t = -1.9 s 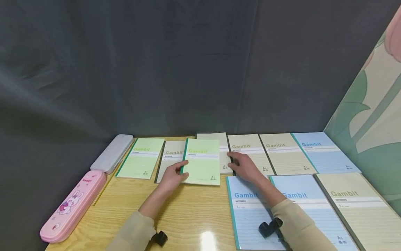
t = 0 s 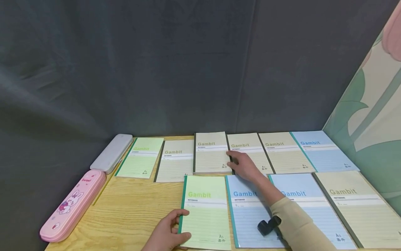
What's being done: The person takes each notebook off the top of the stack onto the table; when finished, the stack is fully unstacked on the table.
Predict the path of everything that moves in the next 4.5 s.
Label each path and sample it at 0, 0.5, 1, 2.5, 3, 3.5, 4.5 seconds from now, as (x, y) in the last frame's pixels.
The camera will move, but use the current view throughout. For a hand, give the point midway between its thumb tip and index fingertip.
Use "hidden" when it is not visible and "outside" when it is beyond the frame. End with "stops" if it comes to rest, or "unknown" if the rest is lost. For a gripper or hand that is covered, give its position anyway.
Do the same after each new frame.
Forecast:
left hand: (195, 225) (197, 222) (191, 206) (202, 158) (202, 158) (203, 159) (195, 157)

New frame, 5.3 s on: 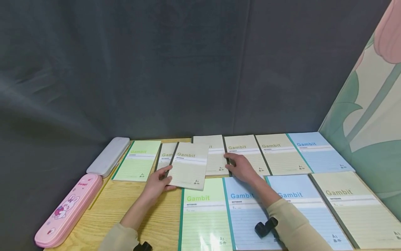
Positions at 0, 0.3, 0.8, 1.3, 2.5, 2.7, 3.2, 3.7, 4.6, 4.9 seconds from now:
beige Gambit notebook: (187, 165) (184, 173) (178, 187) (166, 198) (157, 214) (158, 214) (158, 215) (161, 212) stops
left hand: (176, 171) (173, 182) (167, 196) (153, 211) (144, 230) (145, 230) (144, 234) (150, 211) (183, 182) (185, 183)

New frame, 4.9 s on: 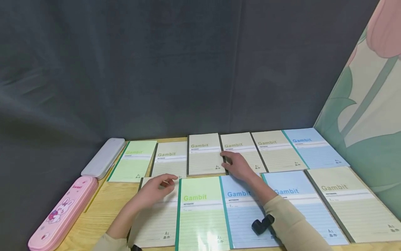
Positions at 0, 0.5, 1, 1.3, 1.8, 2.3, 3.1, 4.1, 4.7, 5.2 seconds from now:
beige Gambit notebook: (205, 154) (205, 154) (205, 154) (205, 154) (205, 154) (205, 154) (204, 154) (193, 155) (184, 156) (175, 158)
left hand: (181, 183) (186, 174) (195, 166) (195, 163) (196, 162) (198, 161) (197, 161) (185, 162) (175, 163) (165, 166)

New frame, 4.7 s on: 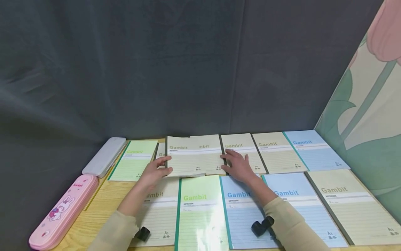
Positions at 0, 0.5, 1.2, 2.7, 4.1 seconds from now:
beige Gambit notebook: (185, 156) (175, 158) (157, 181) (111, 214) (108, 216)
left hand: (176, 163) (166, 166) (146, 191) (97, 231) (119, 202)

